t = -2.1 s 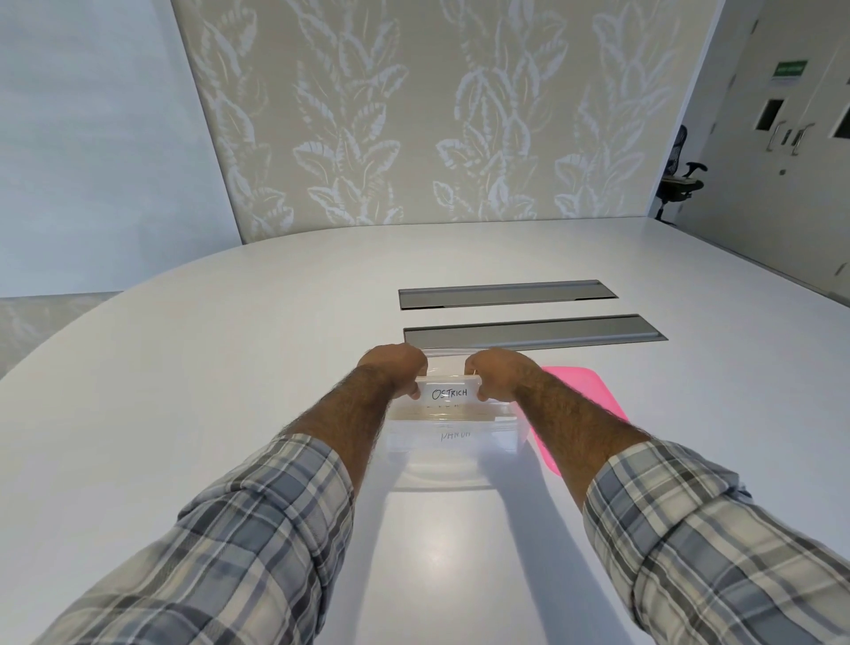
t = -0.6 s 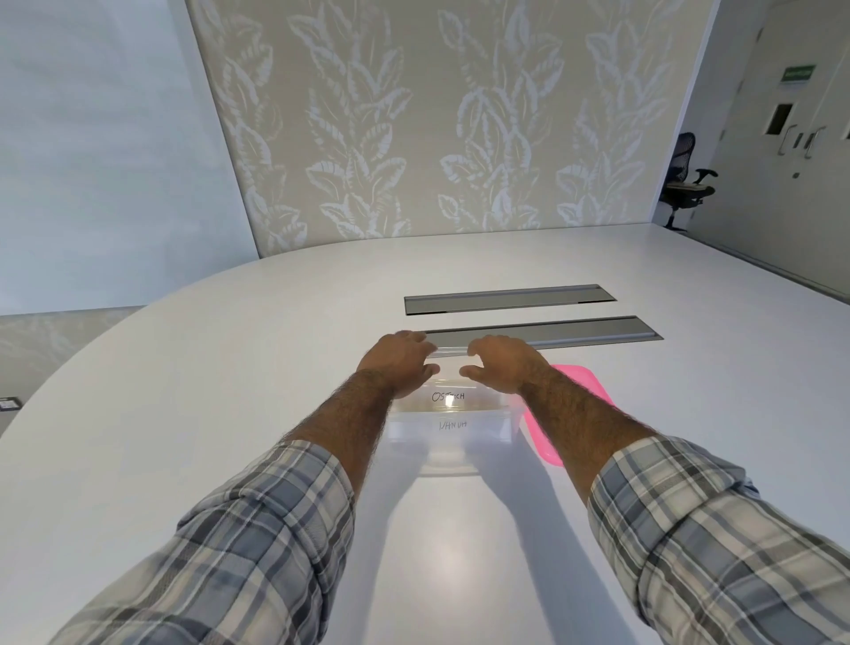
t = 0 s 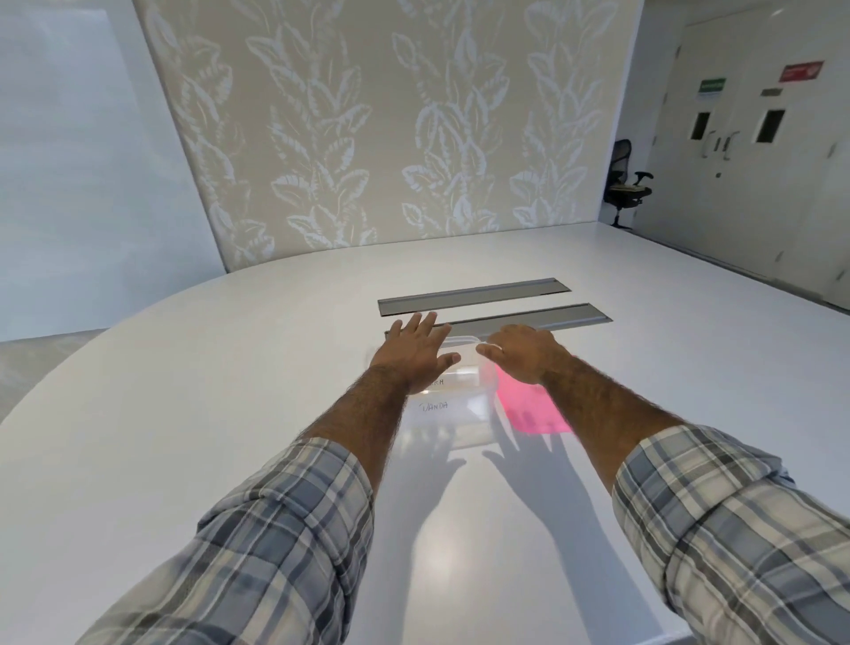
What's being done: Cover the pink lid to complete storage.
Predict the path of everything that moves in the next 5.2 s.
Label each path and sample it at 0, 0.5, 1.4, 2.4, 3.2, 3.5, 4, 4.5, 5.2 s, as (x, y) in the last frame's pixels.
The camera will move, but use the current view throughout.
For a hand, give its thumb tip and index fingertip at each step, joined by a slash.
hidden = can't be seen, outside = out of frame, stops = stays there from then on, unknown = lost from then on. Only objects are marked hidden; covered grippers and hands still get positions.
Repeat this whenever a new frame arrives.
pink plastic lid: (527, 398) (527, 398) (553, 385) (577, 345) (488, 305) (433, 317) (418, 338) (423, 361) (428, 366)
left hand: (457, 353)/(449, 324) (547, 376)/(542, 350) (583, 431)/(536, 381) (576, 386)/(540, 349) (445, 321)/(445, 315) (379, 334)/(378, 320) (358, 349)/(362, 338) (367, 365)/(367, 363) (377, 366)/(372, 364)
right hand: (482, 346)/(495, 352) (552, 344)/(559, 355) (541, 357)/(543, 340) (580, 309)/(601, 299) (516, 285)/(539, 283) (474, 301)/(502, 300) (456, 323)/(479, 327) (459, 346)/(481, 344) (467, 349)/(487, 348)

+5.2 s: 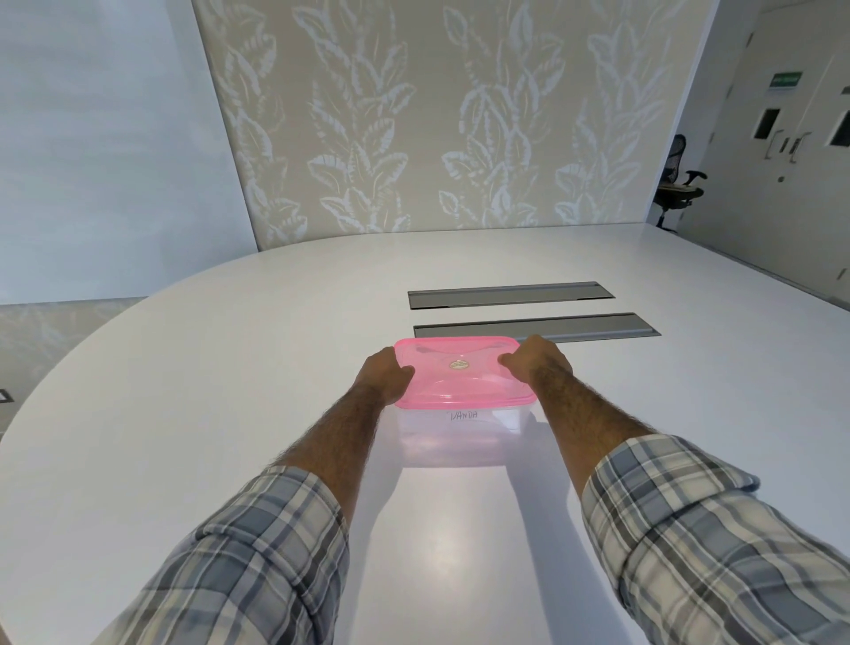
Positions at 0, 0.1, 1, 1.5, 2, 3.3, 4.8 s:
left hand: (406, 365)/(401, 362) (407, 366)/(401, 361) (398, 341)/(391, 356) (400, 330)/(399, 352) (397, 334)/(396, 350) (397, 341)/(395, 346) (403, 348)/(395, 350)
right hand: (505, 356)/(526, 356) (506, 354)/(527, 356) (509, 336)/(516, 345) (499, 328)/(509, 340) (495, 326)/(510, 335) (508, 328)/(511, 346) (526, 359)/(536, 383)

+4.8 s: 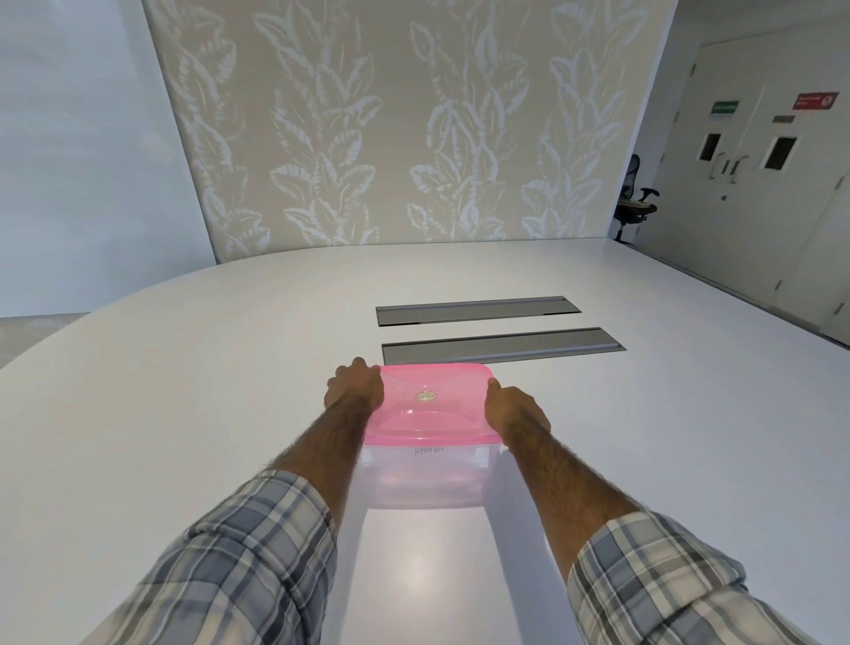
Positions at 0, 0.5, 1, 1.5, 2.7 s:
left hand: (370, 371)/(361, 374) (371, 369)/(360, 372) (372, 370)/(362, 372) (365, 381)/(376, 374) (410, 377)/(381, 353)
right hand: (498, 380)/(507, 405) (479, 354)/(484, 365) (477, 361)/(478, 375) (452, 353)/(461, 359) (450, 375)/(473, 356)

